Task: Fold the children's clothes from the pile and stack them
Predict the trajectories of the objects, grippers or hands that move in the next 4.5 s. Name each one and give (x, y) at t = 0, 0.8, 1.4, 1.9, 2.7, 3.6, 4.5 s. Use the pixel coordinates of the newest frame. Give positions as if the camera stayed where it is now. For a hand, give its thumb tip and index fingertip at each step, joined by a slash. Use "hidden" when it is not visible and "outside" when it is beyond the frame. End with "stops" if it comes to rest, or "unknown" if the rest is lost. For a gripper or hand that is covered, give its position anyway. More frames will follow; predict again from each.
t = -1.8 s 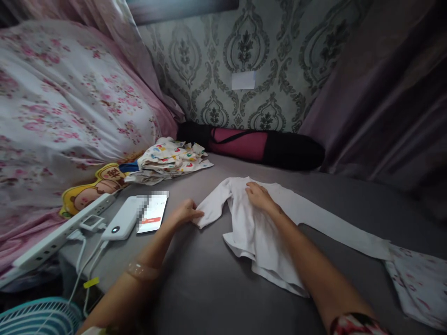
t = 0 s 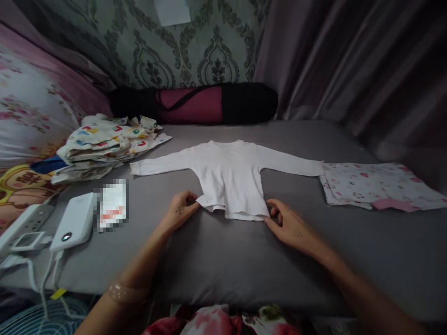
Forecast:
left hand: (201, 201)/(198, 201) (173, 214)/(181, 207) (178, 211)/(187, 203) (196, 213)/(203, 204) (285, 224)/(275, 210) (273, 225)/(276, 213) (186, 156)/(185, 159)
right hand: (267, 217)/(265, 205) (280, 213)/(270, 208) (278, 214)/(269, 208) (269, 188)/(259, 188) (273, 169)/(268, 170) (244, 175)/(244, 163) (187, 188)/(195, 171)

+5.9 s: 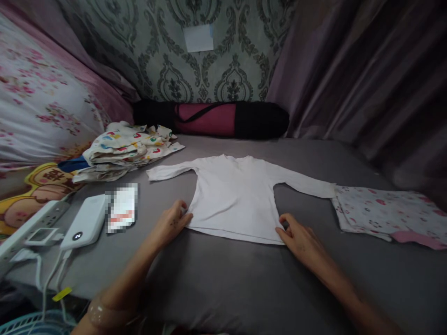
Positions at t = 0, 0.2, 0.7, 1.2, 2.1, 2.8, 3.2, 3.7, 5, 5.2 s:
left hand: (192, 214)/(187, 212) (188, 217)/(186, 215) (231, 231)/(227, 230) (225, 230)/(226, 235) (217, 180)/(223, 176) (213, 198)/(216, 184) (228, 196)/(230, 189) (202, 217)/(201, 199) (223, 167)/(227, 163) (225, 164)/(223, 157)
right hand: (279, 229)/(278, 226) (281, 231)/(278, 229) (242, 229)/(243, 226) (276, 239)/(271, 243) (250, 188)/(244, 183) (248, 252)/(235, 227) (245, 193)/(240, 184) (231, 247)/(219, 228) (250, 173)/(248, 166) (243, 168)/(247, 160)

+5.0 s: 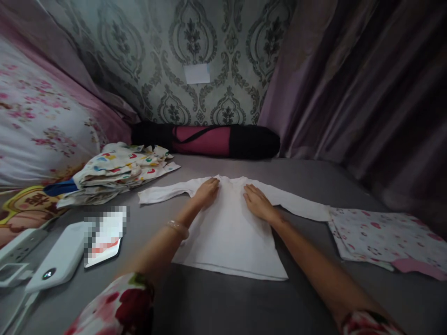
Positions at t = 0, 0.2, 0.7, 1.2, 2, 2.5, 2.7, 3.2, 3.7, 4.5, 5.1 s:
left hand: (218, 188)/(222, 183) (219, 185)/(218, 177) (218, 186)/(215, 177) (217, 188)/(213, 181) (266, 196)/(266, 189) (273, 205)/(267, 186) (274, 207)/(268, 186) (261, 193)/(256, 179) (229, 177)/(229, 182) (220, 186)/(221, 184) (214, 188)/(218, 187)
right hand: (244, 195)/(242, 187) (238, 188)/(241, 180) (242, 188)/(248, 179) (262, 185)/(263, 181) (323, 209)/(318, 206) (322, 180)/(324, 182) (306, 172)/(307, 174) (281, 165)/(284, 165) (230, 180)/(229, 183) (262, 184)/(260, 180) (246, 187)/(256, 182)

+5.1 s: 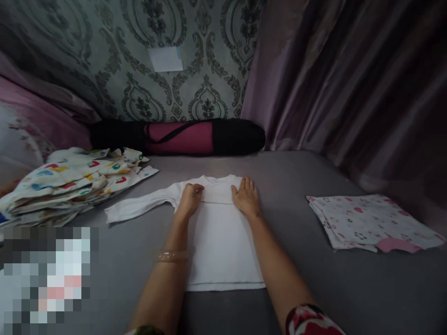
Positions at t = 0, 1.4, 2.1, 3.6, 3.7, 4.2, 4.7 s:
left hand: (199, 191)/(204, 189) (177, 185)/(178, 187) (153, 190)/(153, 194) (106, 189)/(105, 190) (105, 189)/(103, 189) (131, 164)/(133, 166) (183, 172)/(188, 166)
right hand: (234, 186)/(244, 178) (194, 204)/(194, 192) (232, 187)/(242, 180) (175, 192)/(177, 185) (171, 194)/(177, 184) (163, 199)/(175, 183) (230, 175)/(217, 186)

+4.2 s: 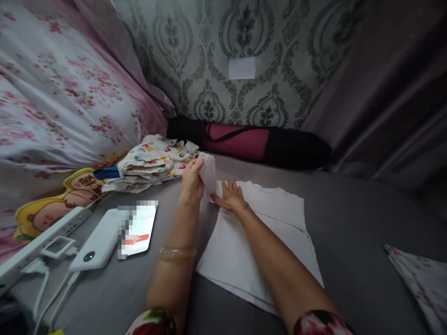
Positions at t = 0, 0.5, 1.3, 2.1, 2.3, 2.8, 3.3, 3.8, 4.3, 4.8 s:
left hand: (203, 157)/(202, 159) (242, 175)/(245, 170) (231, 204)/(230, 193) (233, 206)/(235, 200) (227, 200)/(228, 194) (215, 199)/(215, 200) (223, 208)/(220, 212) (220, 211)/(217, 214) (224, 201)/(223, 204) (231, 207)/(234, 201)
right hand: (213, 194)/(224, 181) (284, 190)/(264, 196) (287, 203)/(290, 194) (256, 203)/(260, 194) (252, 200)/(258, 189) (240, 198)/(247, 189) (226, 190)/(230, 181) (225, 188)/(228, 181) (237, 189)/(245, 182) (263, 193)/(275, 188)

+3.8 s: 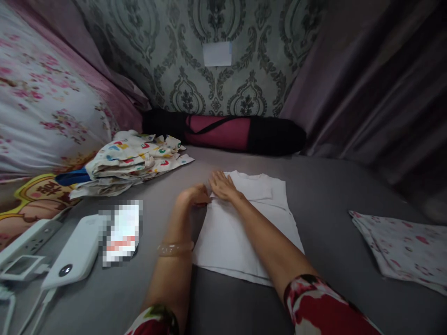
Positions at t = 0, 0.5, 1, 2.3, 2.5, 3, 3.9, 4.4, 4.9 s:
white long-sleeved child's shirt: (247, 221) (247, 223) (246, 221) (247, 222) (247, 222) (247, 218) (254, 228) (255, 228) (252, 225)
left hand: (209, 203)/(206, 205) (212, 192)/(211, 195) (219, 197)/(222, 191) (240, 187)/(234, 176) (246, 193)/(243, 183) (234, 198)/(229, 184) (205, 267)/(216, 254) (213, 268)/(215, 265) (235, 261)/(240, 253)
right hand: (211, 180)/(214, 172) (223, 179)/(231, 172) (248, 180)/(259, 175) (260, 189)/(263, 178) (254, 195)/(255, 184) (268, 202)/(269, 189) (312, 312)/(290, 281) (310, 255)/(298, 253) (292, 215)/(290, 216)

